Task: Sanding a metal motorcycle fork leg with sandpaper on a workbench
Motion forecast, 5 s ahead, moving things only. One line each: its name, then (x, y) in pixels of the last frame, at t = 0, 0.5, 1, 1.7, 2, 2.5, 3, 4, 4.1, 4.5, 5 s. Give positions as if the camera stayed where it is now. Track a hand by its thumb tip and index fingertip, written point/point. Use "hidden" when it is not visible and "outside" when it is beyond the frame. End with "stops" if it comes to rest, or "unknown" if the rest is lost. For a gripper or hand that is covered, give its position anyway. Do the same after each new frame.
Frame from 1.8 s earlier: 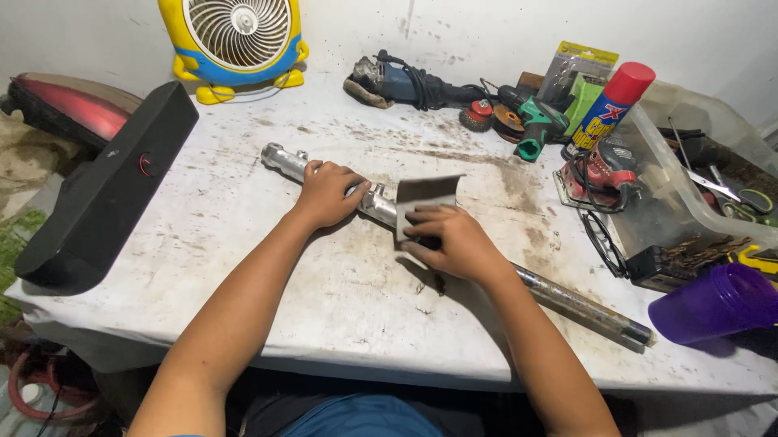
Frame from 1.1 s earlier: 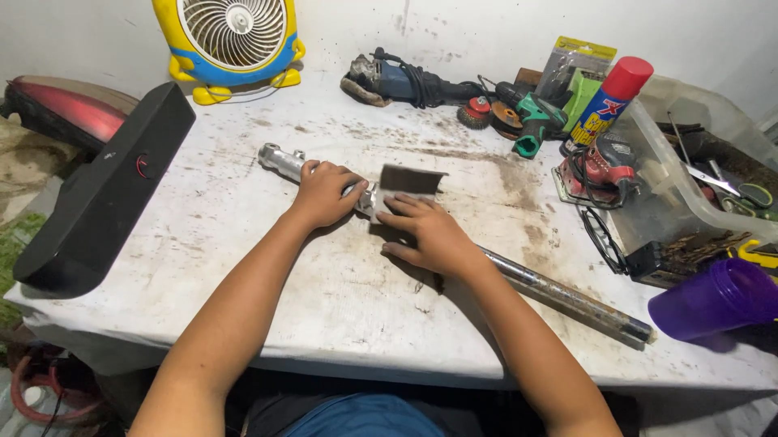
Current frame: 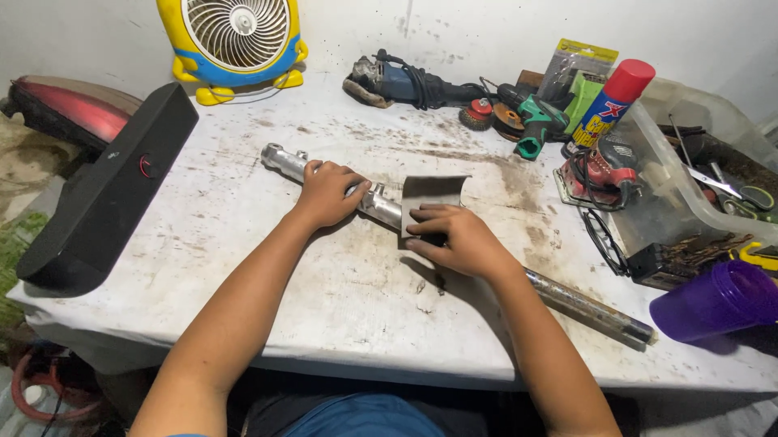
curled grey sandpaper sheet: (429, 202) (428, 194) (430, 189) (442, 194) (434, 190) (443, 195) (447, 199) (437, 200) (429, 203) (428, 201) (407, 199)
right hand: (412, 246)/(408, 232) (409, 243)/(405, 225) (396, 245)/(395, 207) (410, 249)/(409, 209) (395, 249)/(397, 202) (405, 255)/(411, 213) (403, 253)/(413, 213) (400, 262)/(419, 227) (402, 258)/(414, 224) (393, 264)/(402, 215) (388, 263)/(386, 219)

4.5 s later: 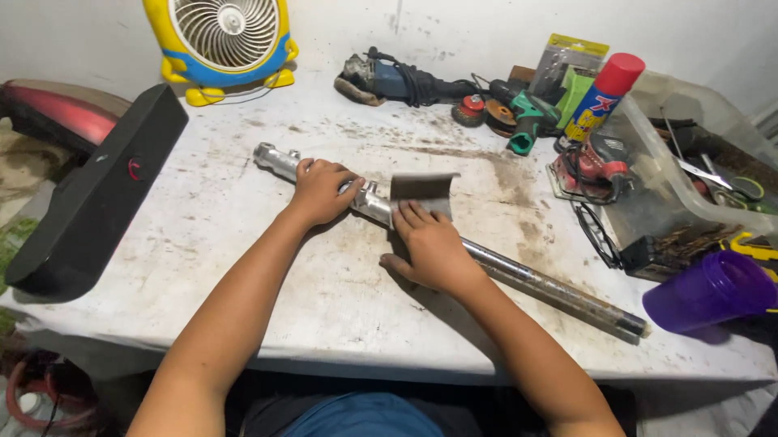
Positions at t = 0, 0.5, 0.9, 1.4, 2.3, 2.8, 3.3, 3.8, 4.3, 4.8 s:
curled grey sandpaper sheet: (421, 197) (399, 195) (398, 193) (401, 193) (411, 186) (424, 190) (421, 196) (414, 190) (411, 183) (395, 188)
right hand: (387, 261)/(395, 212) (381, 259)/(379, 216) (374, 258)/(373, 213) (384, 253)/(380, 213) (393, 242)/(391, 201) (405, 244)/(407, 208) (408, 244)/(404, 211) (390, 249)/(391, 213) (375, 255)/(371, 208) (374, 252)/(369, 210)

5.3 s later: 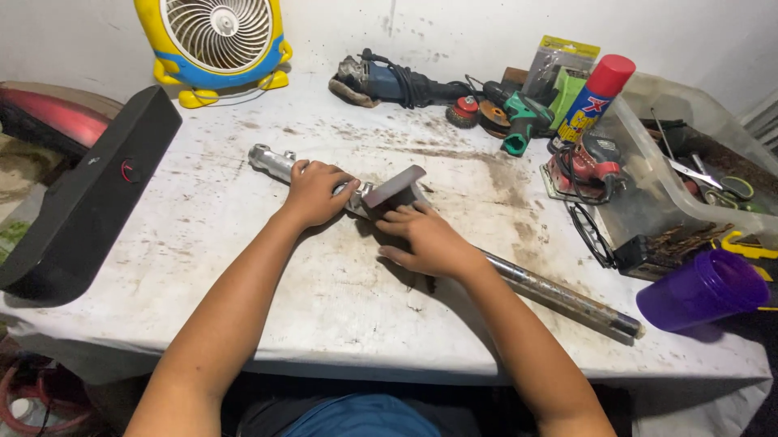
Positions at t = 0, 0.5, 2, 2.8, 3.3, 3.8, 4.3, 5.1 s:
curled grey sandpaper sheet: (395, 193) (398, 195) (421, 202) (403, 192) (409, 191) (421, 192) (425, 199) (417, 198)
right hand: (380, 253)/(375, 227) (386, 251)/(380, 232) (410, 242)/(406, 230) (386, 246)/(380, 214) (396, 243)/(389, 217) (411, 239)/(406, 212) (406, 246)/(405, 212) (409, 246)/(403, 222)

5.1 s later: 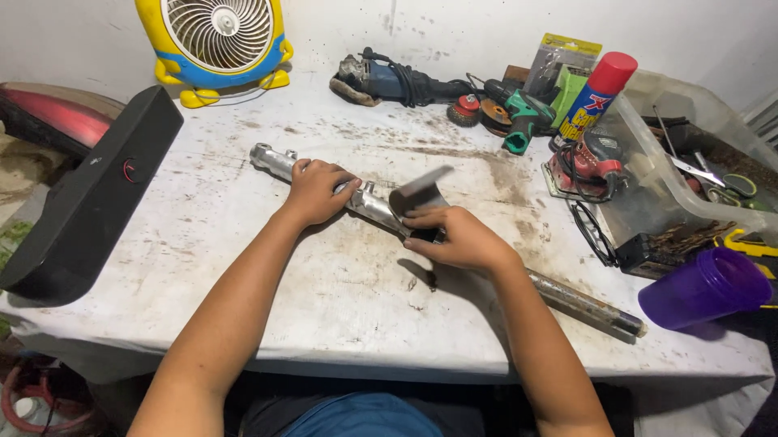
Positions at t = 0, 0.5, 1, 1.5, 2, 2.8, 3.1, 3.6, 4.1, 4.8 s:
curled grey sandpaper sheet: (417, 197) (419, 197) (407, 190) (398, 186) (392, 182) (391, 185) (413, 197) (413, 196) (408, 191) (394, 183)
right hand: (409, 245)/(403, 221) (402, 243)/(399, 221) (383, 249)/(378, 216) (374, 250)/(366, 205) (374, 249)/(364, 201) (372, 248)/(364, 215) (397, 253)/(392, 225) (395, 252)/(391, 224) (388, 245)/(380, 213) (378, 240)/(365, 202)

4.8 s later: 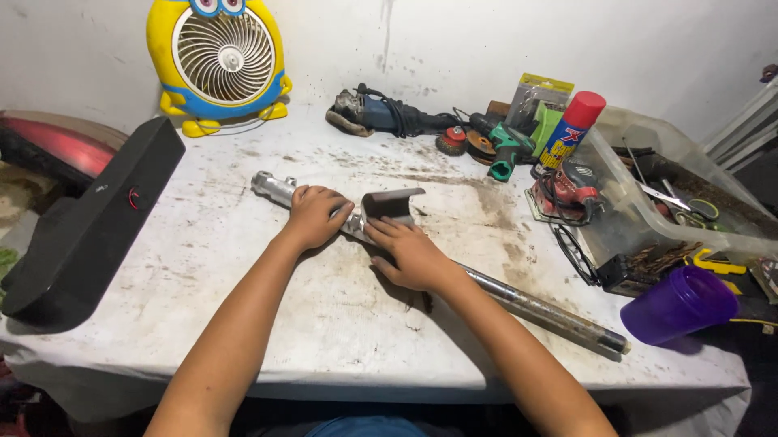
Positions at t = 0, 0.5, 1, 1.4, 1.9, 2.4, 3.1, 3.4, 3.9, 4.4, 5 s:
curled grey sandpaper sheet: (389, 208) (389, 208) (391, 207) (398, 209) (399, 210) (405, 217) (395, 215) (386, 210) (394, 211) (405, 216) (390, 207)
right hand: (374, 262)/(362, 226) (374, 257)/(362, 225) (377, 256)/(365, 224) (380, 259)/(369, 226) (383, 259)/(373, 232) (387, 255)/(380, 247) (379, 257)/(370, 243) (369, 255)/(358, 231) (383, 253)/(368, 231) (394, 251)/(379, 235) (373, 254)/(361, 226)

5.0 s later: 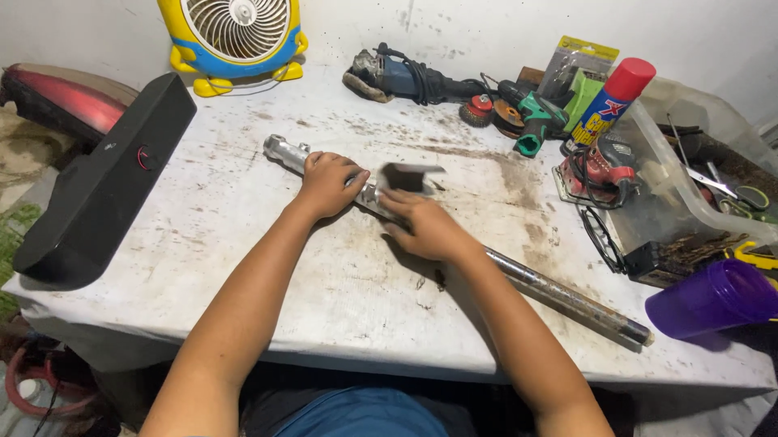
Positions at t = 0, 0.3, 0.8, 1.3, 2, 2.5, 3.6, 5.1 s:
curled grey sandpaper sheet: (407, 180) (421, 191) (416, 186) (408, 181) (419, 189) (420, 189) (409, 184) (424, 193)
right hand: (387, 228)/(375, 198) (409, 228)/(398, 214) (401, 228)/(387, 214) (388, 229)/(376, 198) (403, 234)/(395, 219) (405, 230)/(394, 215) (393, 228)/(376, 202) (406, 238)/(399, 224)

